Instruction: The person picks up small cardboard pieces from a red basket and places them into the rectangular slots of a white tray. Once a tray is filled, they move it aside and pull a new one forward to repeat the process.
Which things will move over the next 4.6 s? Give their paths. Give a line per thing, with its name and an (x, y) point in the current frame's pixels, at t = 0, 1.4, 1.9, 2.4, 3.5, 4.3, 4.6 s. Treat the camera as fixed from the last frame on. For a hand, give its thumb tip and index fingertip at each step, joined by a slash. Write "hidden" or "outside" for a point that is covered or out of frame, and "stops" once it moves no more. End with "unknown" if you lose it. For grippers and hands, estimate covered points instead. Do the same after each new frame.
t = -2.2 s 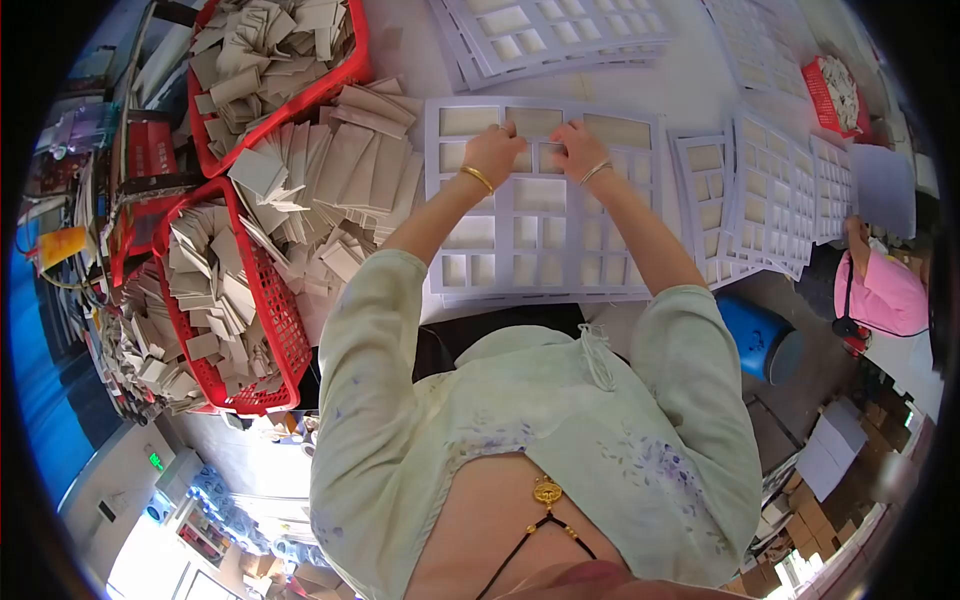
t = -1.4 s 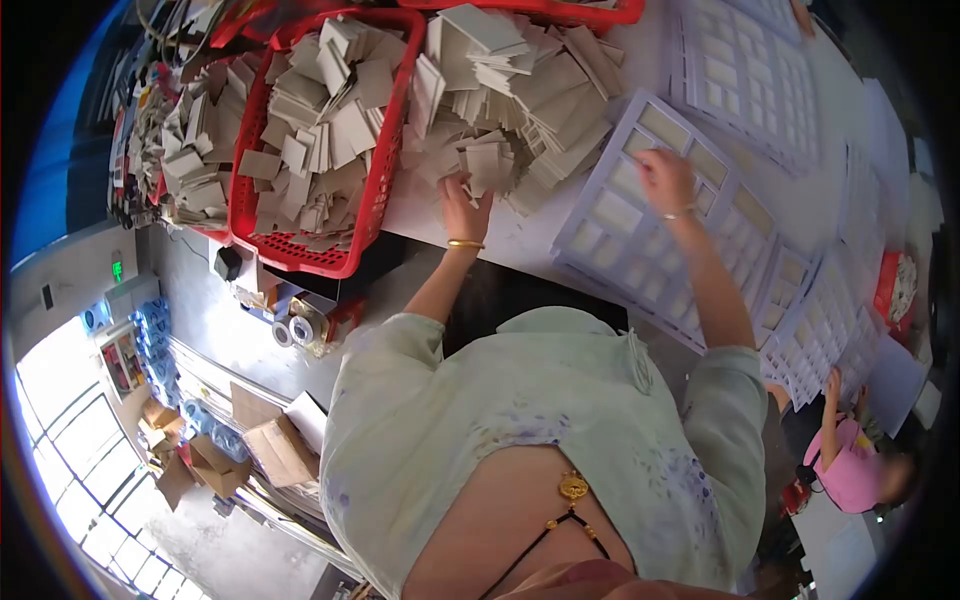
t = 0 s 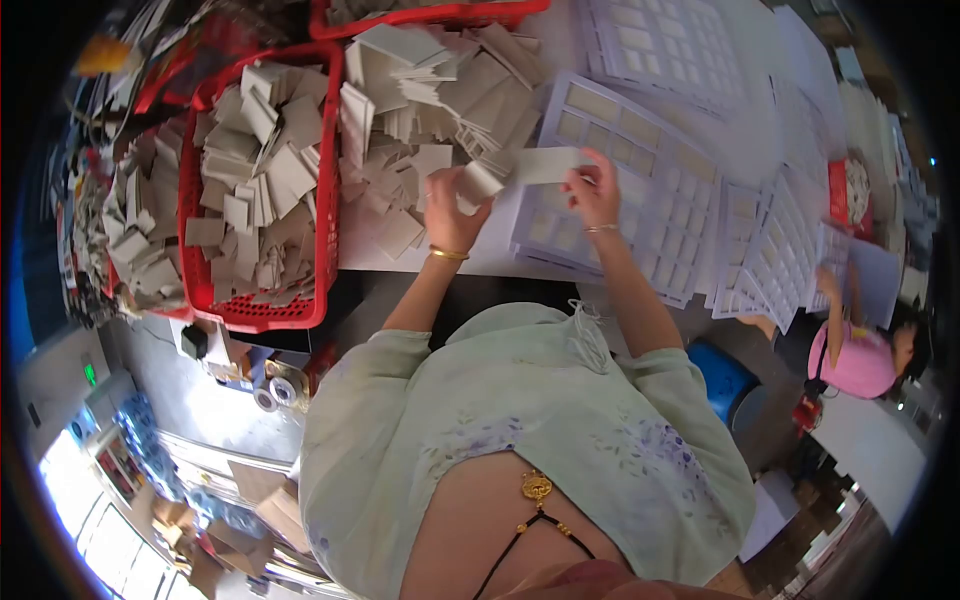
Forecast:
rectangular cardboard piece: (478, 183) (569, 162) stops
rectangular cardboard piece: (546, 165) (556, 199) (562, 194) hidden hidden (565, 195) (565, 195)
small cardboard piece: hidden hidden hidden hidden (292, 229) (624, 250) (630, 251)
left hand: (487, 200)/(462, 172) (541, 166)/(560, 161) (453, 221)/(467, 211) (387, 251)/(382, 242) (366, 240)/(354, 230) (542, 212)/(543, 208) (546, 211)/(544, 210)
right hand: (569, 174)/(582, 153) (581, 206)/(584, 191) (586, 198)/(588, 187) (540, 189)/(536, 185) (390, 191)/(386, 186) (595, 239)/(593, 230) (581, 228)/(581, 223)

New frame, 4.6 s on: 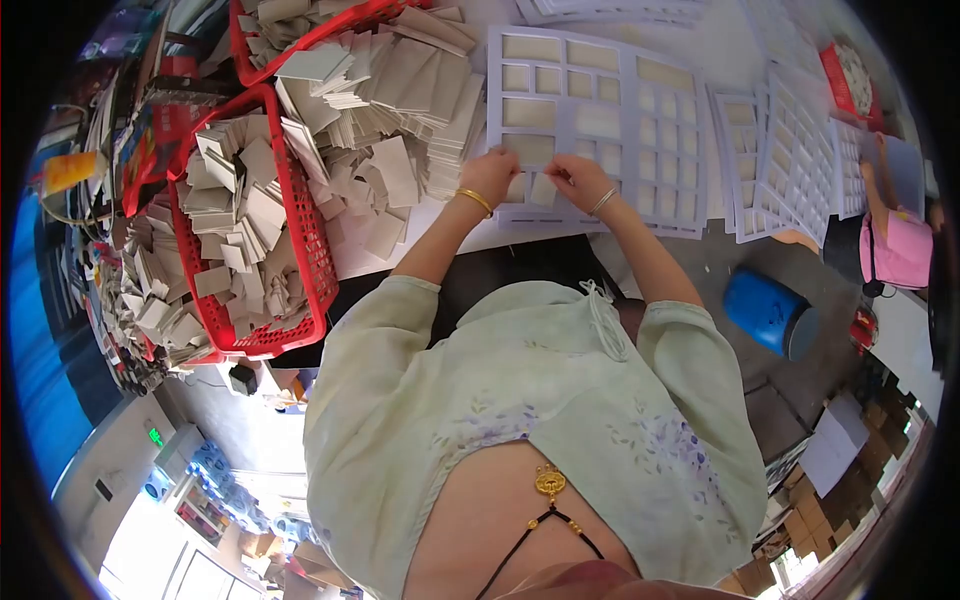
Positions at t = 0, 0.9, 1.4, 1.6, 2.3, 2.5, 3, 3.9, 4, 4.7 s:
white slotted tray: (597, 129) (601, 130) (631, 135) (746, 131) (774, 140) (792, 140) stops
small cardboard piece: (514, 187) (536, 188) (536, 188) (536, 188) hidden hidden hidden hidden hidden hidden
small cardboard piece: (543, 187) (593, 189) (593, 189) (593, 189) hidden hidden hidden hidden hidden hidden
oblong cardboard piece: hidden hidden hidden hidden hidden hidden hidden (437, 38) (495, 60) (535, 53)
oblong cardboard piece: hidden hidden hidden hidden hidden hidden hidden (447, 19) (502, 43) (614, 55)
left hand: (513, 171)/(512, 171) (490, 193)/(482, 185) (514, 191)/(509, 198) (510, 196)/(511, 194) (468, 183)/(468, 176) (408, 197)/(406, 188) (349, 240)/(346, 234) (407, 59)/(392, 45) (462, 66)/(450, 52) (510, 43)/(508, 35)
right hand: (555, 178)/(553, 173) (546, 212)/(550, 208) (664, 206)/(671, 196) (793, 212)/(801, 206) (694, 76)/(697, 69) (506, 5)/(507, 2) outside (467, 8)/outside (526, 41)/(521, 28) (635, 58)/(634, 52)

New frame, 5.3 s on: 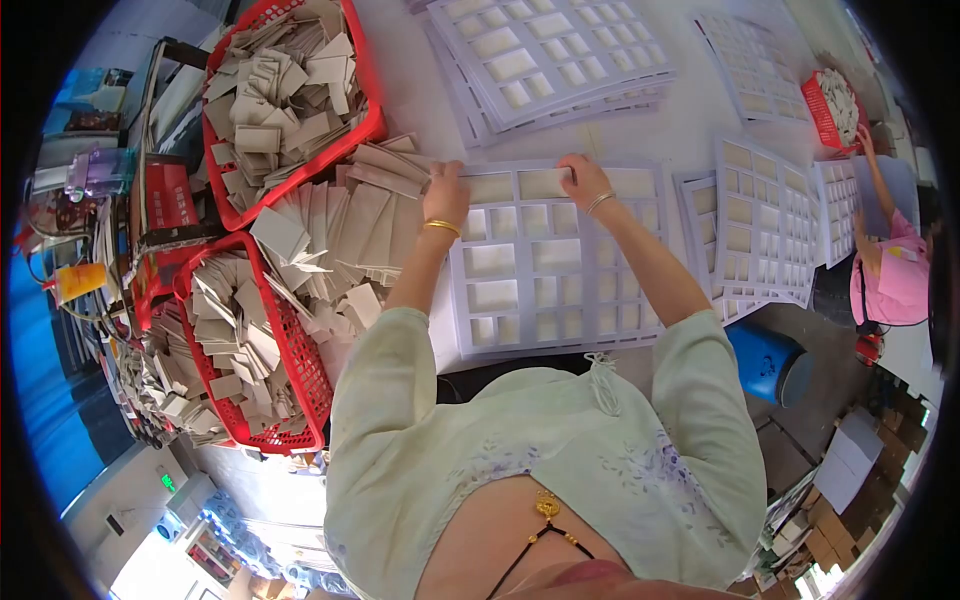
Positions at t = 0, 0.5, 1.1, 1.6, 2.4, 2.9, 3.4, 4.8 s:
long cardboard strip: hidden hidden hidden (534, 152) (622, 184) (619, 180) hidden hidden
left hand: (465, 183)/(463, 173) (481, 227)/(483, 207) (404, 332)/(399, 316) (440, 321)/(436, 303) (466, 311)/(458, 289) (463, 328)/(455, 307) (374, 378)/(368, 371) (266, 412)/(260, 402)
right hand: (566, 175)/(562, 167) (554, 207)/(544, 202) (428, 191)/(432, 180) (576, 144)/(577, 138) (652, 175)/(651, 171) (641, 203)/(632, 193) (611, 182)/(610, 176) (268, 404)/(266, 395)

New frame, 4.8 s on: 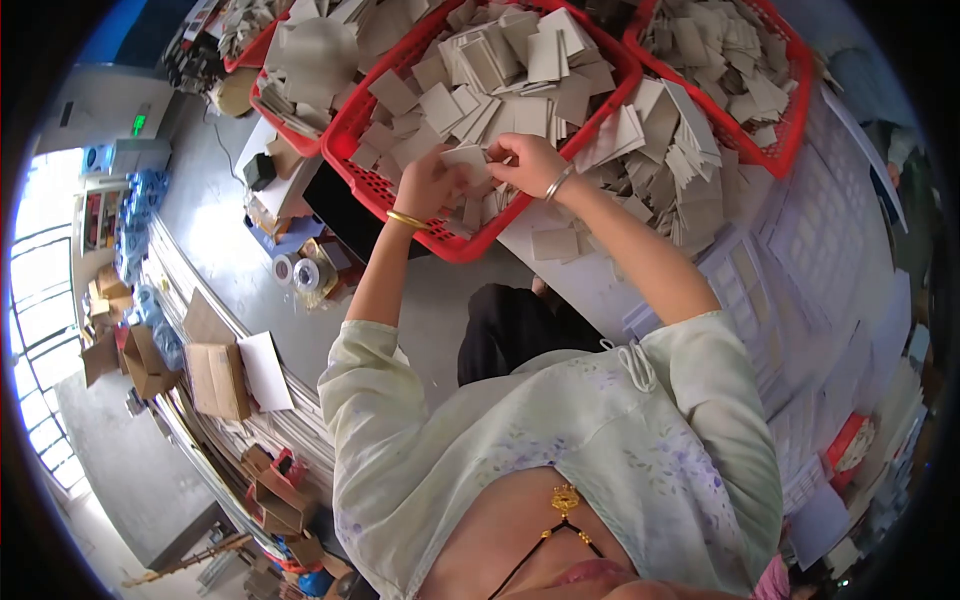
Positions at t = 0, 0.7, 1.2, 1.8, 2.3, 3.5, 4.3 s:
small cardboard piece: (465, 159) (708, 278) (741, 291) (726, 274) stops
small cardboard piece: (465, 162) (704, 277) (709, 274) (696, 279) (721, 305) (737, 292) (734, 296)
small cardboard piece: (468, 160) (709, 280) (712, 280) (700, 283) (727, 309) (768, 341) (743, 316)
left hand: (464, 170)/(460, 154) (697, 268)/(694, 262) (706, 265)/(700, 266) (694, 278)/(687, 272) (721, 296)/(716, 291) (738, 281)/(741, 280) (732, 289)/(734, 292)
right hand: (489, 170)/(491, 161) (714, 303)/(716, 301) (750, 296)/(752, 294) (734, 272)/(735, 270) (736, 311)/(738, 308) (771, 343)/(770, 342) (751, 312)/(750, 308)

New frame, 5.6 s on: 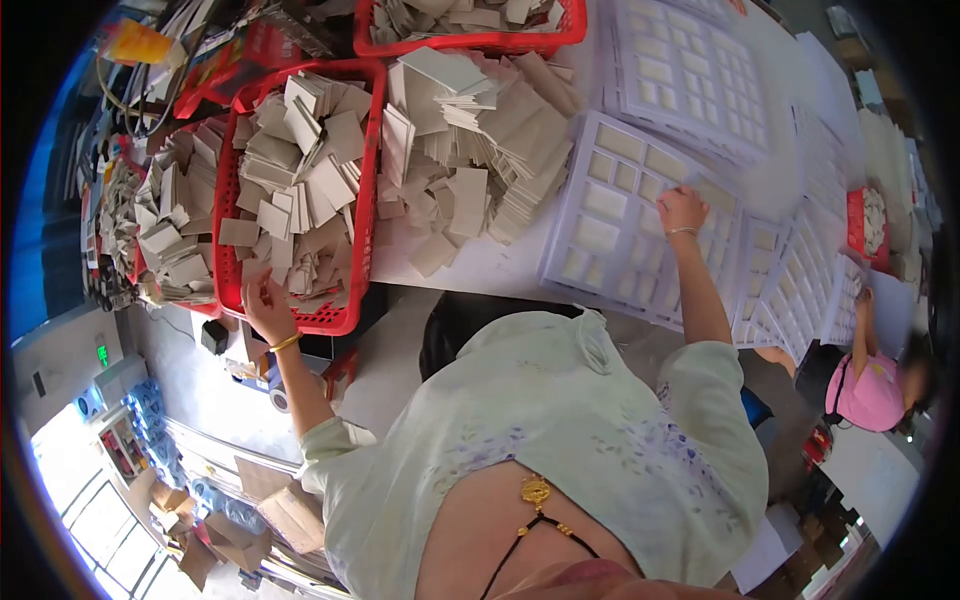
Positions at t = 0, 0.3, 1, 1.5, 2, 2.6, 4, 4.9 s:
small cardboard piece: hidden hidden hidden hidden (500, 231) (681, 196) (670, 197) (670, 197)
rectangular cardboard piece: (468, 201) (468, 201) (468, 201) (468, 201) (468, 201) (468, 201) (469, 200) (637, 202)
left hand: (269, 279)/(268, 270) (275, 267)/(276, 258) (267, 242)/(262, 237) (339, 260)/(332, 260) (482, 244)/(474, 239) (505, 225)/(506, 211) (472, 233)/(444, 213) (460, 228)/(457, 218)
right hand: (664, 202)/(663, 199) (657, 200)/(658, 198) (657, 205)/(651, 189) (652, 202)/(646, 194) (541, 234)/(544, 211) (693, 192)/(692, 190) (497, 203)/(494, 181) (650, 216)/(659, 199)

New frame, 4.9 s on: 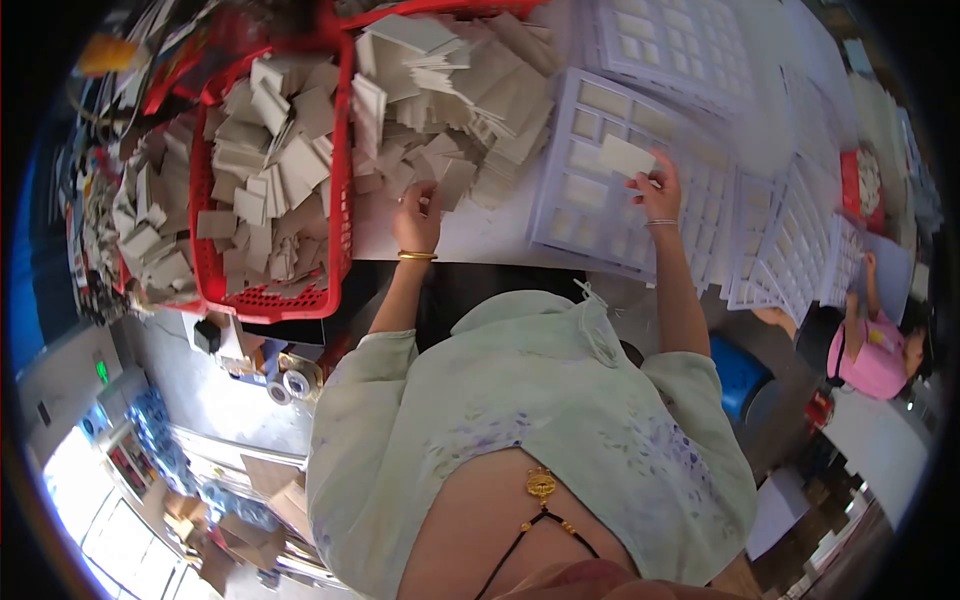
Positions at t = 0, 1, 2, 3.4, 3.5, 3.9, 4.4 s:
rectangular cardboard piece: (453, 183) (581, 195) (574, 191) (582, 192) stops
rectangular cardboard piece: (626, 157) (593, 162) stops
small cardboard piece: hidden hidden hidden (436, 180) (473, 177) (615, 194) (591, 232)
small cardboard piece: hidden hidden hidden (388, 219) (392, 219) (438, 209) (565, 225)
left hand: (440, 195)/(436, 185) (574, 177)/(580, 175) (552, 213)/(568, 200) (401, 219)/(381, 199) (407, 218)/(390, 200) (452, 214)/(441, 186) (553, 235)/(570, 213)
right hand: (639, 171)/(648, 154) (636, 174)/(645, 159) (594, 185)/(584, 171) (446, 193)/(454, 182) (485, 185)/(490, 179) (622, 202)/(623, 187) (607, 226)/(608, 219)

